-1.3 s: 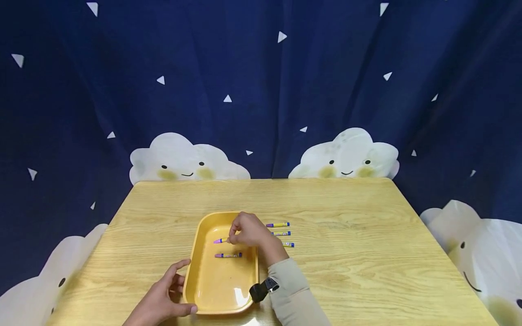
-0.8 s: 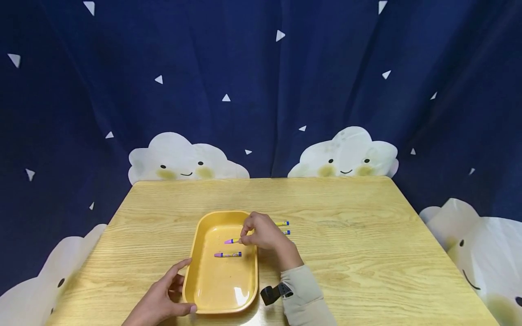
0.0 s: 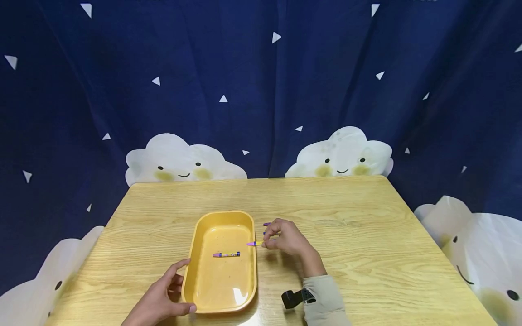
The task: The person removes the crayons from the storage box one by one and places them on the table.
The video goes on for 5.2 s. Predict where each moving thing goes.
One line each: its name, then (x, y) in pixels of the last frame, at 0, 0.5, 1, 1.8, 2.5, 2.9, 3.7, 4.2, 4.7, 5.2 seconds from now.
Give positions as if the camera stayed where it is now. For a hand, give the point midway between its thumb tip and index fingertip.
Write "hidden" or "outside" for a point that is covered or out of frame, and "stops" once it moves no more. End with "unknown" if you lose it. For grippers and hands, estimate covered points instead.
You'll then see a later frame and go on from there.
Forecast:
light purple crayon with yellow wrapper: (260, 244) (272, 245) (282, 252) stops
right hand: (266, 243) (278, 245) (288, 252) (286, 254) (269, 236) (244, 231) (220, 247) (219, 249) (219, 256) (223, 256)

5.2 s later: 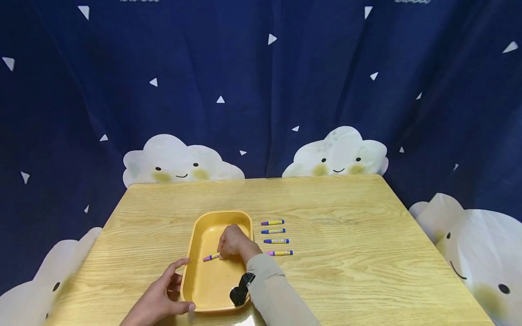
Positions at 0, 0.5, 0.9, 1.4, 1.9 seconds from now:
pink crayon with yellow wrapper: (216, 256) (216, 257) (216, 247) (228, 246) (255, 244)
right hand: (222, 255) (220, 255) (222, 247) (235, 246) (259, 245)

